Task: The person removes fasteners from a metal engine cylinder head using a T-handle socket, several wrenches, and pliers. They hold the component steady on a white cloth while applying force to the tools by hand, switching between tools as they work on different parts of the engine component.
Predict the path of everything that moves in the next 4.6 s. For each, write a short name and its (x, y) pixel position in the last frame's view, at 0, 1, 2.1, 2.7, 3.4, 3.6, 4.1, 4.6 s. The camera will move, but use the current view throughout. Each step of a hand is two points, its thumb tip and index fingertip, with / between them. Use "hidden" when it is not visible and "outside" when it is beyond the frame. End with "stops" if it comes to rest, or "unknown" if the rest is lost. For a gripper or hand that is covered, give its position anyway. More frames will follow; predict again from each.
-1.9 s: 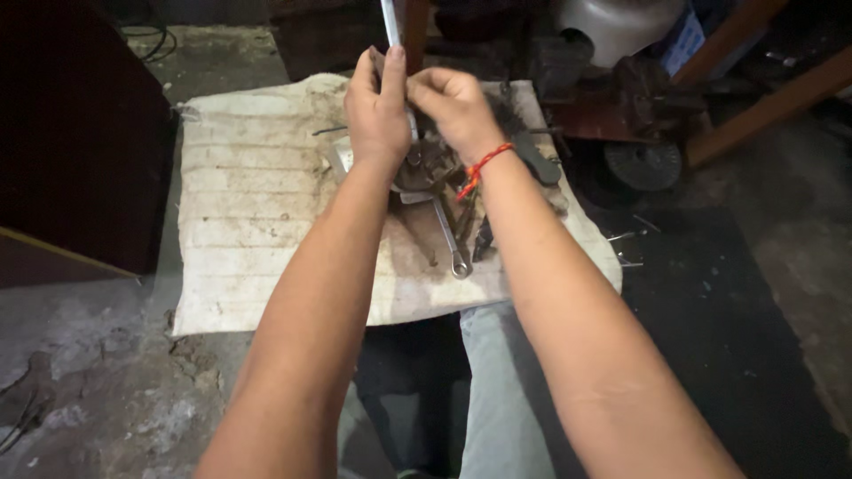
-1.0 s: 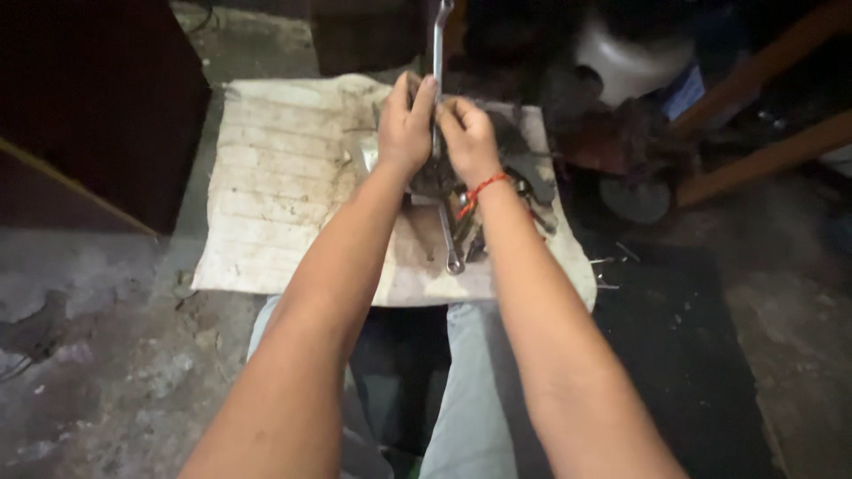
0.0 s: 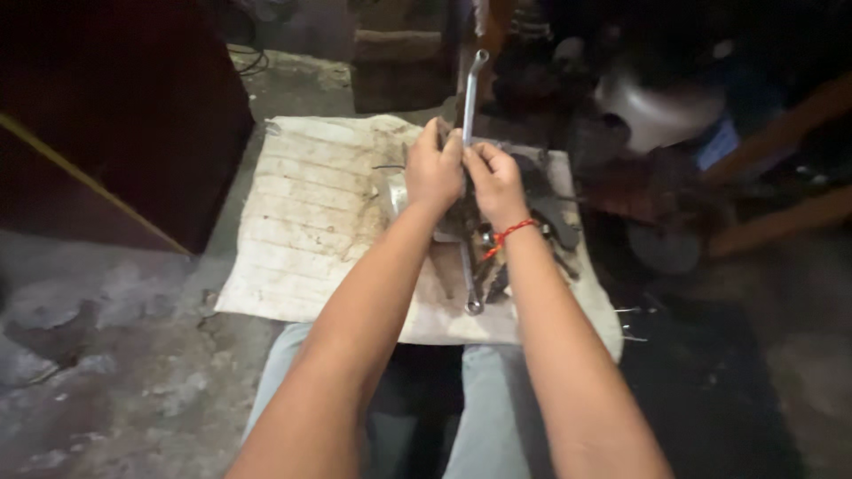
long silver offset ring wrench: (469, 130) (538, 170) (517, 250) (517, 246) (519, 176) (476, 140) (443, 130) (446, 128)
left hand: (456, 130)/(446, 131) (458, 126)/(450, 143) (461, 129)/(457, 150) (461, 131)/(455, 151) (461, 127)/(458, 144) (455, 121)/(436, 124) (451, 115)/(438, 124) (445, 114)/(445, 135)
right hand: (464, 152)/(459, 162) (503, 183)/(523, 167) (502, 234)/(519, 243) (500, 230)/(519, 237) (491, 184)/(502, 176) (470, 154)/(474, 133) (449, 148)/(441, 141) (448, 148)/(441, 145)

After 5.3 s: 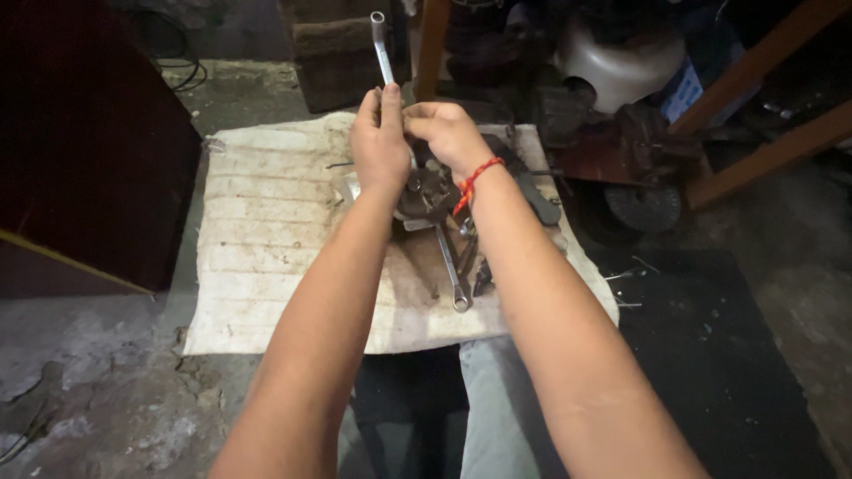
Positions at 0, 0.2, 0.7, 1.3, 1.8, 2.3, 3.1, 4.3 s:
long silver offset ring wrench: (397, 101) (397, 102) (399, 106) (401, 106) (453, 84) (499, 172) (497, 190) (400, 112)
right hand: (404, 122)/(396, 123) (407, 120)/(399, 122) (413, 124)/(404, 127) (414, 116)/(405, 125) (456, 97)/(448, 99) (480, 171)/(501, 159) (482, 186)/(500, 183) (409, 118)/(401, 120)

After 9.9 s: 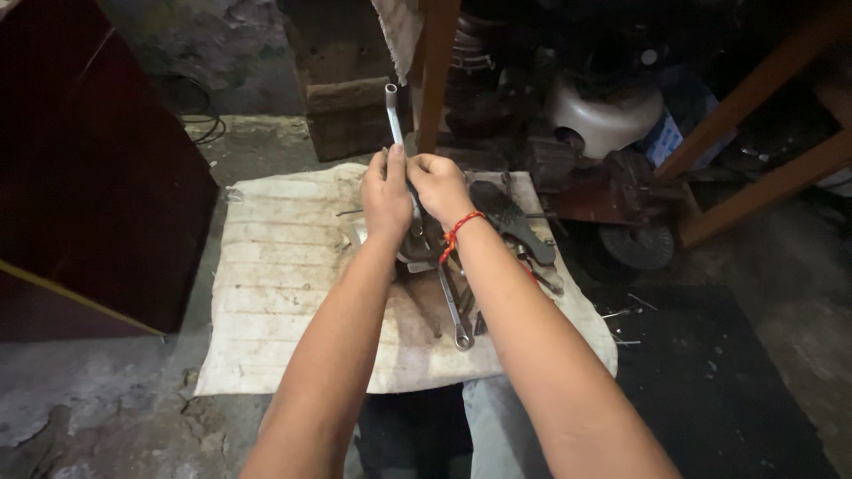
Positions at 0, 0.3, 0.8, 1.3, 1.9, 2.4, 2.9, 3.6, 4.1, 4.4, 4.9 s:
long silver offset ring wrench: (403, 160) (404, 158) (437, 143) (491, 206) (493, 243) (489, 211) (405, 167) (404, 163) (409, 160) (458, 149) (512, 216)
left hand: (395, 146)/(402, 167) (392, 145)/(403, 162) (399, 148)/(404, 167) (394, 145)/(405, 163) (399, 144)/(405, 164) (410, 157)/(411, 168) (404, 149)/(391, 155) stops
right hand: (403, 158)/(400, 172) (404, 157)/(401, 177) (432, 145)/(427, 154) (482, 201)/(499, 195) (486, 232)/(505, 233) (475, 204)/(497, 189) (407, 164)/(399, 165) (409, 169)/(405, 178) (416, 159)/(411, 174) (459, 151)/(451, 158) (499, 209)/(493, 210)

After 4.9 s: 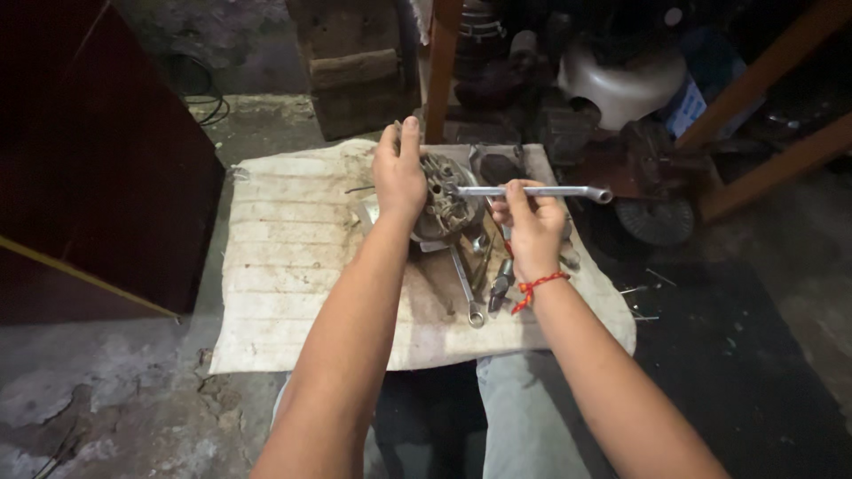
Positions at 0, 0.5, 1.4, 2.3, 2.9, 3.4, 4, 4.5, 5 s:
long silver offset ring wrench: (527, 192) (510, 207) (487, 156) (418, 138) (481, 142) (508, 202) (507, 204) (503, 181) (411, 138)
right hand: (514, 184)/(508, 185) (500, 197)/(497, 196) (471, 153)/(473, 148) (417, 131)/(405, 131) (473, 145)/(471, 154) (506, 194)/(520, 191) (505, 197)/(518, 188) (498, 177)/(513, 161) (428, 148)/(426, 139)

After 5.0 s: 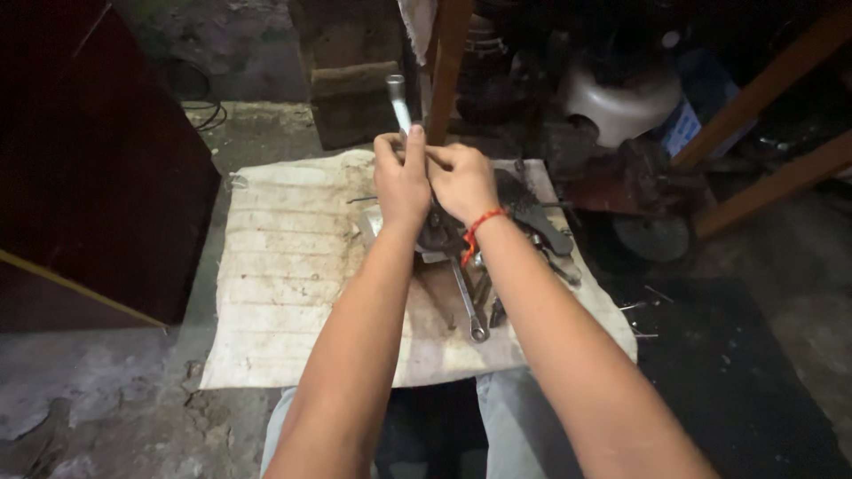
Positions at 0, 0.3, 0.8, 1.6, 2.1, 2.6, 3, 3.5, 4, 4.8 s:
long silver offset ring wrench: (411, 149) (410, 154) (414, 148) (417, 152) (424, 148) (426, 148) (424, 145) (432, 149) (468, 135) (444, 148)
left hand: (416, 129)/(408, 142) (417, 131)/(404, 144) (417, 132)/(406, 144) (416, 133)/(412, 149) (410, 135)/(417, 152) (411, 134)/(417, 149) (412, 135)/(419, 153) (412, 134)/(417, 151) (410, 129)/(415, 146) (434, 236)/(430, 222)
right hand: (428, 159)/(426, 150) (427, 158)/(427, 157) (424, 150)/(427, 161) (427, 145)/(428, 160) (423, 142)/(423, 168) (424, 141)/(427, 164) (425, 142)/(428, 168) (434, 139)/(433, 163) (479, 125)/(456, 146) (445, 134)/(449, 153)

